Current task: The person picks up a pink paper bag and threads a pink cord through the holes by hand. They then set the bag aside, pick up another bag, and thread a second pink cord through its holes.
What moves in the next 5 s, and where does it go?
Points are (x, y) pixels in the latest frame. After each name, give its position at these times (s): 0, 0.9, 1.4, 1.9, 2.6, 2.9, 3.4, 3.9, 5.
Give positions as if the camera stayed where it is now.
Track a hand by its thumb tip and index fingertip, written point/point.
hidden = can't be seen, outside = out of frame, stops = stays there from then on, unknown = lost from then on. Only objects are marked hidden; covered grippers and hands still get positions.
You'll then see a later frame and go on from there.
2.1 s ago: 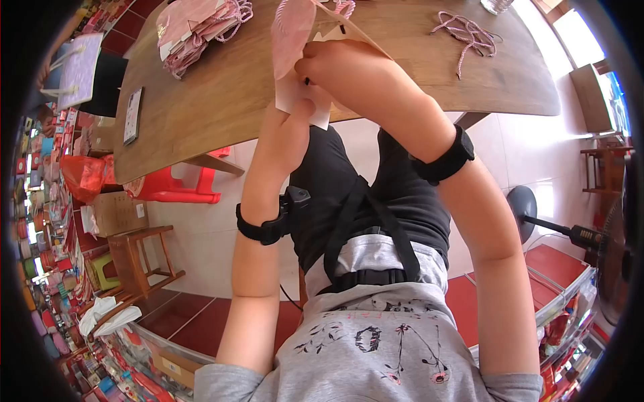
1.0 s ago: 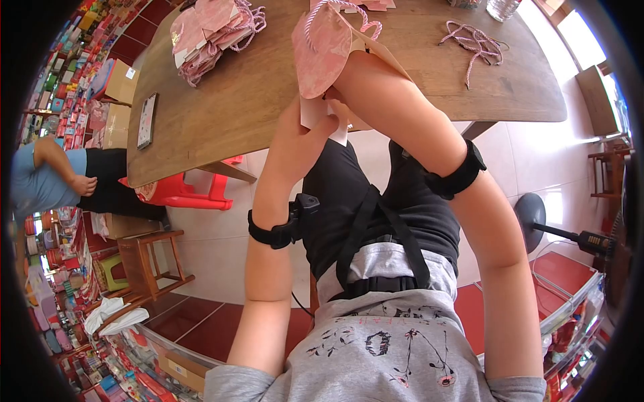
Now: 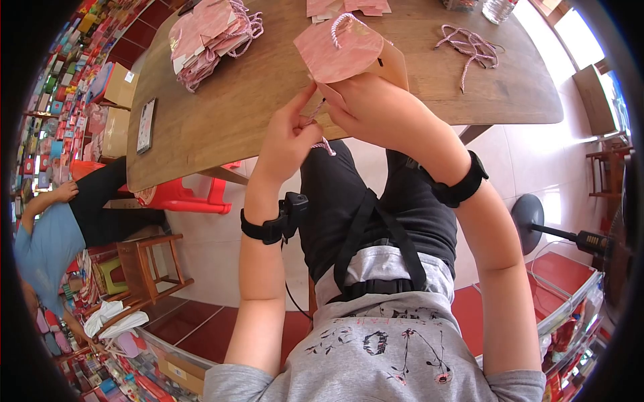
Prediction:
pink paper bag: (347, 56) (327, 60) (359, 25) hidden (370, 29) (367, 54) (357, 72) (356, 65) (334, 62)
pink twisted cord: (322, 143) (313, 144) (311, 120) (478, 40) hidden hidden hidden hidden hidden
pink twisted cord: (340, 20) (307, 35) outside (333, 3) (292, 17) (317, 40) hidden hidden (302, 70)
left hand: (322, 121)/(322, 87) (324, 104)/(325, 101) (293, 83)/(297, 99) (473, 33)/(469, 44) (286, 27)/(285, 35) (329, 106)/(304, 29) (346, 103)/(333, 40) (337, 89)/(341, 45) (342, 105)/(335, 88)
right hand: (336, 109)/(341, 97) (337, 104)/(342, 100) (386, 61)/(377, 49) (563, 27)/(559, 22) (417, 80)/(391, 54) (405, 102)/(381, 84) (392, 112)/(388, 105) (394, 134)/(367, 94) (352, 78)/(355, 75)

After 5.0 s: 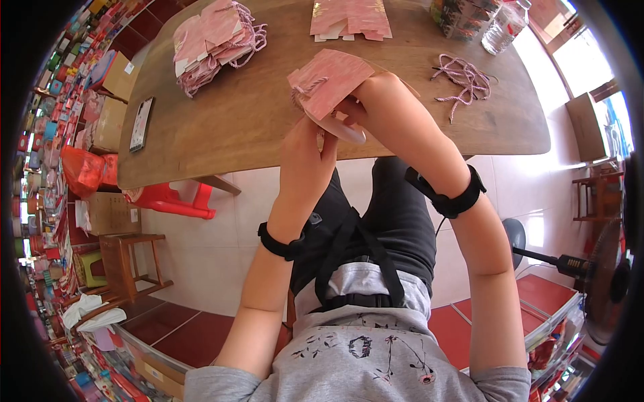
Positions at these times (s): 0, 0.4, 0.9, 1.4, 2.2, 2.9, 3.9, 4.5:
pink paper bag: (332, 88) (336, 89) (343, 94) (351, 89) (359, 58) (326, 73) (336, 70) (339, 70)
pink twisted cord: (301, 92) (299, 92) (305, 98) (312, 105) (324, 103) hidden hidden (331, 145)
left hand: (335, 131)/(330, 113) (332, 131)/(333, 111) (334, 142)/(338, 118) (330, 146)/(335, 132) (337, 122)/(334, 110) (302, 105)/(281, 55) (332, 124)/(325, 88) (319, 124)/(326, 118)
right hand: (347, 106)/(350, 103) (349, 110)/(345, 104) (355, 118)/(343, 104) (356, 111)/(342, 95) (368, 97)/(375, 92) (368, 138)/(346, 115) (324, 106)/(332, 103) (331, 103)/(336, 101)

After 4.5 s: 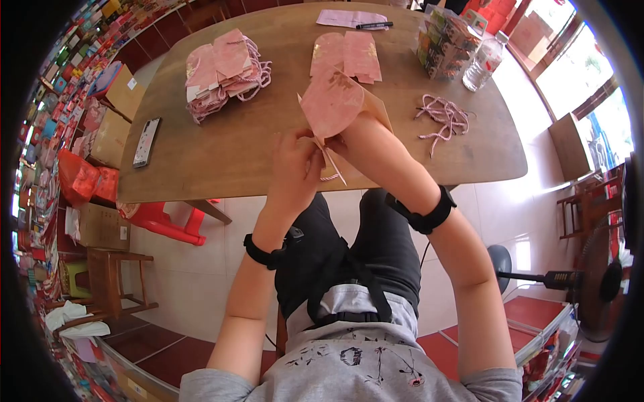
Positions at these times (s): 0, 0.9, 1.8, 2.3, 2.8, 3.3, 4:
pink paper bag: (337, 113) (316, 127) (314, 126) (314, 124) (314, 122) (318, 119) (336, 106)
pink twisted cord: (328, 176) hidden (322, 189) (323, 194) (294, 194) (300, 191) (308, 171)
left hand: (318, 157)/(324, 152) (282, 154)/(296, 140) (278, 148)/(294, 133) (280, 148)/(297, 135) (271, 144)/(288, 132) (274, 138)/(291, 126) (289, 119)/(302, 119)
right hand: (330, 140)/(334, 139) (302, 153)/(307, 148) (309, 157)/(307, 149) (310, 153)/(309, 148) (306, 147)/(306, 143) (308, 143)/(309, 138) (313, 142)/(328, 130)

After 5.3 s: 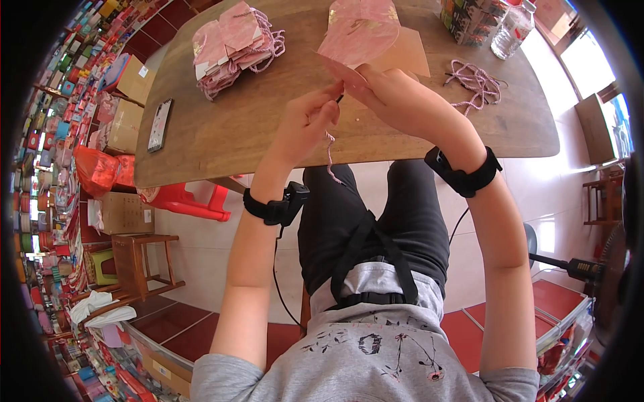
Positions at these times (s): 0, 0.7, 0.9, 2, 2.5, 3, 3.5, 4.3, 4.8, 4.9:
pink paper bag: (367, 45) (526, 32) (526, 43) (399, 72) (386, 98) (377, 84) (379, 94) (386, 123) (382, 130) (380, 129)
pink twisted cord: (330, 146) (448, 82) (472, 82) hidden hidden hidden hidden hidden hidden hidden
left hand: (338, 106)/(342, 107) (470, 69)/(475, 74) (470, 95)/(478, 90) (379, 103)/(310, 24) (369, 117)/(274, 74) (385, 136)/(284, 50) (390, 135)/(321, 73) (366, 153)/(311, 78) (374, 162)/(311, 71) (376, 165)/(312, 71)
right hand: (357, 92)/(358, 80) (547, 66)/(535, 53) (549, 82)/(540, 71) (432, 135)/(423, 108) (436, 163)/(432, 144) (461, 181)/(516, 119) (434, 146)/(465, 92) (438, 160)/(433, 156) (436, 160)/(432, 155) (426, 163)/(429, 155)

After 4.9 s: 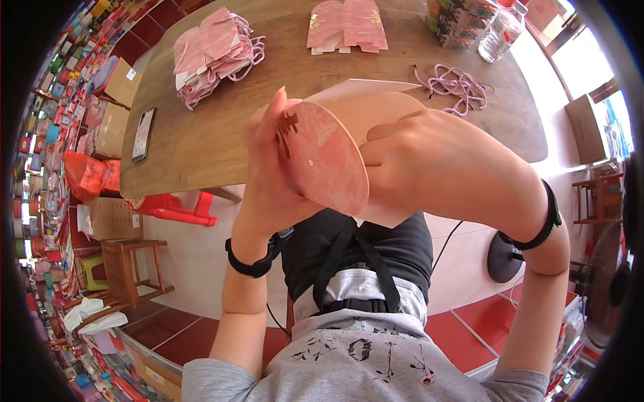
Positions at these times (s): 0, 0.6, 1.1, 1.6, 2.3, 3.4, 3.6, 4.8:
pink paper bag: (347, 149) (342, 144) (345, 144) (323, 180) hidden (366, 176) (338, 150) (272, 89)
left hand: (346, 183)/(273, 93) (343, 191)/(302, 87) (348, 207)/(314, 93) (315, 217)/(241, 130) unknown
right hand: (396, 183)/(398, 176) (378, 196)/(395, 186) (384, 200)/(385, 189) (426, 90)/(432, 94) (412, 65)/(392, 35) (338, 197)/(349, 189) (314, 168)/(319, 155) (397, 105)/(403, 94)

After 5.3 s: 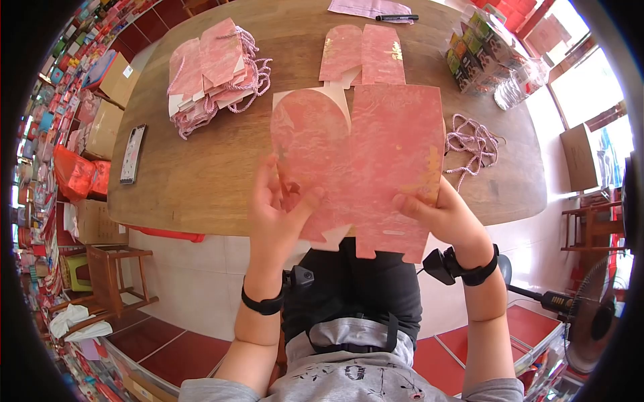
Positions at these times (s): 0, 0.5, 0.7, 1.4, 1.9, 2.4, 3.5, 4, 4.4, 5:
pink paper bag: (357, 169) (335, 166) (352, 138) (364, 62) (364, 55) stops
pink paper bag with cord handles: (205, 62) (205, 62) (205, 62) (205, 62) (205, 62) (205, 62) (201, 62) (194, 53) (197, 103) (381, 237)
left hand: (322, 191)/(282, 148) (291, 175)/(291, 181) (302, 143)/(294, 129) (339, 65)/(345, 46) (335, 57)/(335, 40) (266, 67)/(267, 46) (190, 91)/(170, 80) (175, 89)/(157, 77) (152, 158)/(144, 140) (343, 258)/(332, 231)
right hand: (393, 199)/(386, 184) (386, 190)/(386, 165) (406, 172)/(398, 133) (388, 72)/(388, 57) (386, 65)/(399, 57) (368, 54)/(387, 45) (230, 65)/(243, 56) (229, 45)/(238, 38) (277, 98)/(273, 79) (413, 264)/(425, 230)

